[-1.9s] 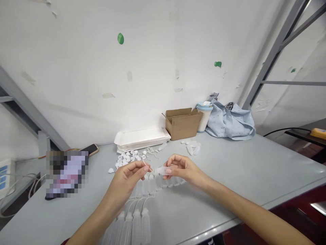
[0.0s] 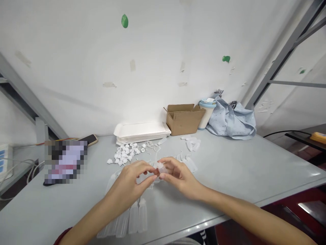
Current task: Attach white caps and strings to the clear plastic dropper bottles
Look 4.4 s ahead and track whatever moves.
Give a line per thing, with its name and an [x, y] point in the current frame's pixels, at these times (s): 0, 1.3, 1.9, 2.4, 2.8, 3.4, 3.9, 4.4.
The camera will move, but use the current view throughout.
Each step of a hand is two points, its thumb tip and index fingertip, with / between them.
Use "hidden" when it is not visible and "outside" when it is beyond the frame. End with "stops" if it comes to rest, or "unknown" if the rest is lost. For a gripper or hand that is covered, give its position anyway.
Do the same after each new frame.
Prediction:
clear plastic dropper bottle: [161, 168] [155, 217] [151, 214] stops
white cap with string: [156, 169] [154, 201] [152, 201] [150, 201] stops
clear plastic dropper bottle: [162, 142] [162, 142] [162, 142] [162, 142] [162, 142] [162, 142] [162, 141] [151, 163]
white cap with string: hidden hidden hidden hidden hidden [147, 144] [138, 142] [135, 159]
left hand: [156, 174]/[159, 176] [148, 231]/[158, 207] [148, 224]/[153, 205] [154, 208]/[151, 185] [137, 153]/[142, 152] [149, 146]/[150, 150] [141, 142]/[140, 144] [137, 154]/[133, 155]
right hand: [160, 176]/[158, 165] [179, 143]/[185, 154] [176, 147]/[182, 157] [178, 144]/[183, 155] [191, 136]/[191, 139] [184, 142]/[182, 142] [168, 142]/[160, 144] [156, 166]/[150, 159]

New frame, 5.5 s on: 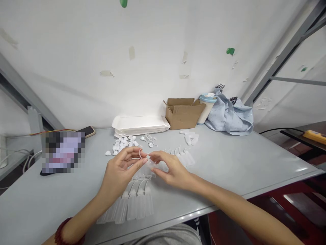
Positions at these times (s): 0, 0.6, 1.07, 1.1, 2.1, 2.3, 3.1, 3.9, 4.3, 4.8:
clear plastic dropper bottle: [152, 163] [152, 157] [152, 158] [152, 158] [156, 201] stops
white cap with string: [146, 158] [148, 153] [147, 155] [147, 155] [155, 188] stops
white cap with string: hidden hidden hidden hidden hidden hidden hidden hidden [149, 135] [139, 130]
left hand: [147, 158]/[141, 151] [150, 162]/[144, 151] [151, 167]/[150, 151] [151, 167]/[150, 152] [152, 210]/[155, 194] [152, 212]/[154, 195] [150, 159]/[151, 157] [154, 141]/[153, 143] [149, 136]/[150, 137] [142, 129]/[140, 131]
right hand: [153, 170]/[148, 156] [154, 164]/[148, 152] [153, 165]/[152, 153] [153, 165]/[152, 153] [174, 137]/[174, 136] [174, 137]/[173, 136] [183, 132]/[181, 132] [185, 133]/[181, 129] stops

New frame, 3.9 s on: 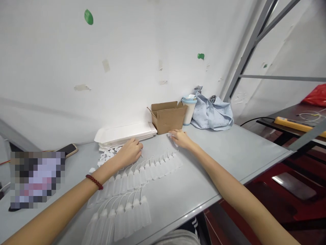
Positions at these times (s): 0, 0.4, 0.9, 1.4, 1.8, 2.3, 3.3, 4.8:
clear plastic dropper bottle: [173, 136] [172, 136] [170, 137] [156, 145] [134, 167] [138, 168] [138, 172] [151, 206]
white cap with string: hidden [135, 145] [122, 141] [127, 164] [123, 167] [131, 168] [135, 168] [149, 191]
left hand: [141, 149]/[141, 151] [135, 145]/[136, 146] [125, 141]/[124, 143] [130, 162]/[128, 162] [125, 164]/[125, 165] [127, 167]/[132, 167] [133, 170]/[140, 167] [150, 218]/[151, 200]
right hand: [172, 136]/[168, 133] [176, 137]/[169, 134] [174, 138]/[168, 135] [159, 146]/[153, 143] [141, 169]/[130, 163] [142, 172]/[131, 166] [138, 178]/[133, 166] [152, 148]/[156, 159]

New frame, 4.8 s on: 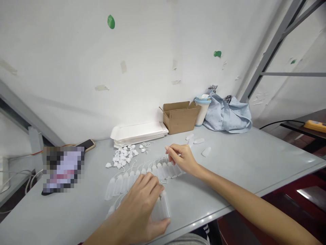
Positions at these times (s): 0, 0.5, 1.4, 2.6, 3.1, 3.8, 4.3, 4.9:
clear plastic dropper bottle: [165, 206] [160, 211] [167, 209] stops
clear plastic dropper bottle: [191, 142] [191, 142] [190, 142] [184, 140] [155, 163] [157, 168] stops
white cap with string: hidden hidden [141, 142] [132, 157] [145, 166] [151, 167] [155, 164] [156, 160]
left hand: [164, 217]/[165, 199] [167, 222]/[164, 202] [141, 143]/[144, 142] [134, 158]/[134, 158] [141, 168]/[143, 165] [146, 172]/[150, 167] [151, 179]/[157, 174] [154, 184]/[161, 175]
right hand: [166, 148]/[169, 159] [168, 145]/[171, 156] [189, 133]/[185, 134] [188, 142]/[180, 140] [160, 165]/[156, 161] [157, 173]/[155, 168] [157, 174]/[152, 161] [158, 172]/[152, 160]

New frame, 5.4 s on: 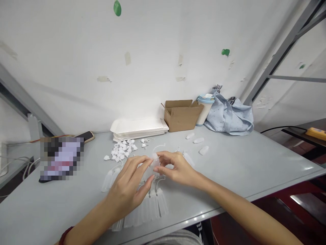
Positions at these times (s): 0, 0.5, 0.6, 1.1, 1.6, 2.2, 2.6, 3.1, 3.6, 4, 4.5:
clear plastic dropper bottle: [156, 161] [155, 169] [163, 180] [167, 203] [169, 208] [168, 201] stops
white cap with string: [154, 156] [154, 162] [158, 168] [165, 189] [168, 193] [166, 188] stops
white cap with string: hidden hidden hidden hidden hidden hidden hidden [145, 142] [144, 138] [137, 144] [136, 146]
left hand: [149, 174]/[155, 161] [157, 178]/[157, 162] [162, 187]/[162, 169] [168, 209]/[167, 192] [171, 220]/[170, 200] [170, 213]/[167, 195] [172, 213]/[168, 191] [144, 147]/[147, 148] [146, 136]/[146, 138] [140, 140]/[138, 141] [140, 146]/[138, 144]
right hand: [154, 170]/[152, 159] [155, 176]/[154, 170] [159, 171]/[163, 177] [172, 146]/[187, 169] [173, 142]/[183, 161] [172, 144]/[182, 161] [176, 138]/[183, 151] [194, 135]/[188, 133] [197, 138]/[187, 135] [197, 138]/[187, 136] [189, 136]/[183, 132]

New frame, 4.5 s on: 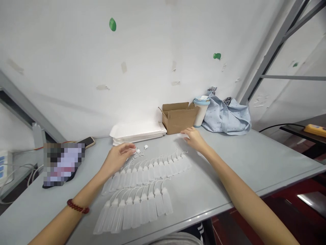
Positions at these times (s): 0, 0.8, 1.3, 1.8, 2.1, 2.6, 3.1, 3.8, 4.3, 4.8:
clear plastic dropper bottle: [184, 136] [124, 167] [114, 184] [118, 180] [114, 185] [171, 135] [166, 140] [152, 158] [152, 160] [153, 158]
white cap with string: [134, 150] hidden hidden hidden hidden [139, 148] [139, 143] [147, 158] [147, 159] [150, 158]
left hand: [138, 149]/[136, 147] [141, 121]/[142, 119] [139, 119]/[141, 121] unknown
right hand: [186, 137]/[180, 134] [128, 170]/[121, 165] [125, 172]/[114, 170] [125, 175]/[121, 171] [119, 184]/[118, 179] [168, 136]/[167, 136] [164, 143]/[162, 140] [152, 165]/[148, 153] [153, 167]/[146, 155] [153, 163]/[151, 155]

